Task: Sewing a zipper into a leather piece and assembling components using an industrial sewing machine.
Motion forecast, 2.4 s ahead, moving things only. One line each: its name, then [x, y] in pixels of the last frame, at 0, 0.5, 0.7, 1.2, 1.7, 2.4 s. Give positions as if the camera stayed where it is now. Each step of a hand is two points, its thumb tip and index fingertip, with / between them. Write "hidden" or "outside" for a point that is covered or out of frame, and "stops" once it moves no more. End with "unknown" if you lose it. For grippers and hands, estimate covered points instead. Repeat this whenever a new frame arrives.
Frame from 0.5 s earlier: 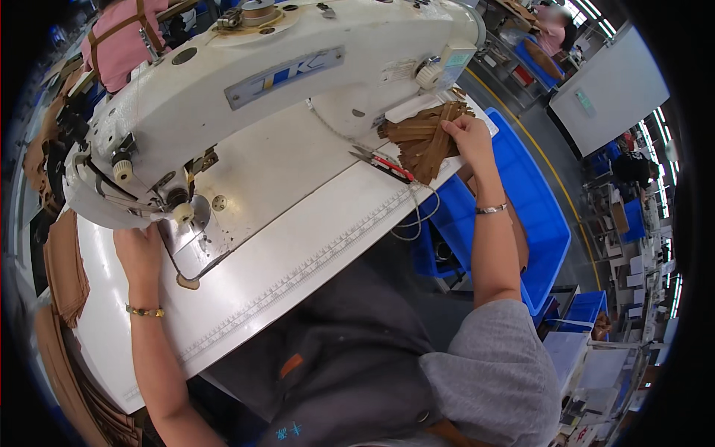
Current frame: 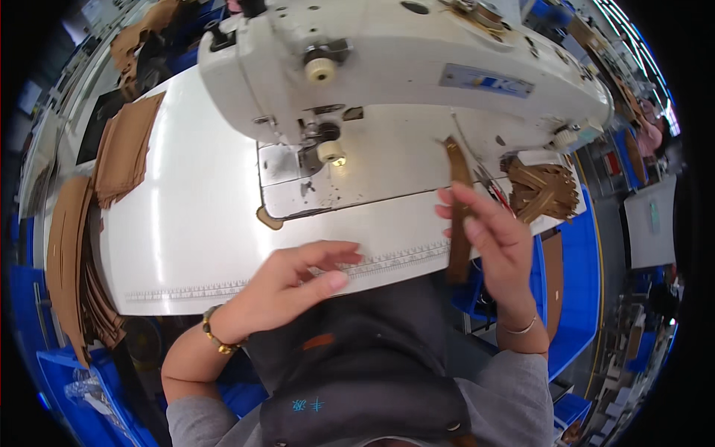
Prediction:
brown zipper strip: [460, 210] [347, 248] [345, 258] [342, 258] [340, 261] [379, 240]
brown leather panel: [127, 145] [127, 145] [127, 145] [127, 144] [134, 130] [337, 251]
left hand: [338, 272]/[350, 245] [350, 271]/[341, 281] [350, 282]/[342, 292] [132, 159]/[131, 164] [123, 145]/[131, 144] [306, 280]/[303, 270]
right hand: [472, 222]/[457, 183] [362, 252]/[322, 231] [356, 226]/[326, 208] [347, 214]/[331, 203] [354, 213]/[338, 200] [352, 203]/[326, 191]

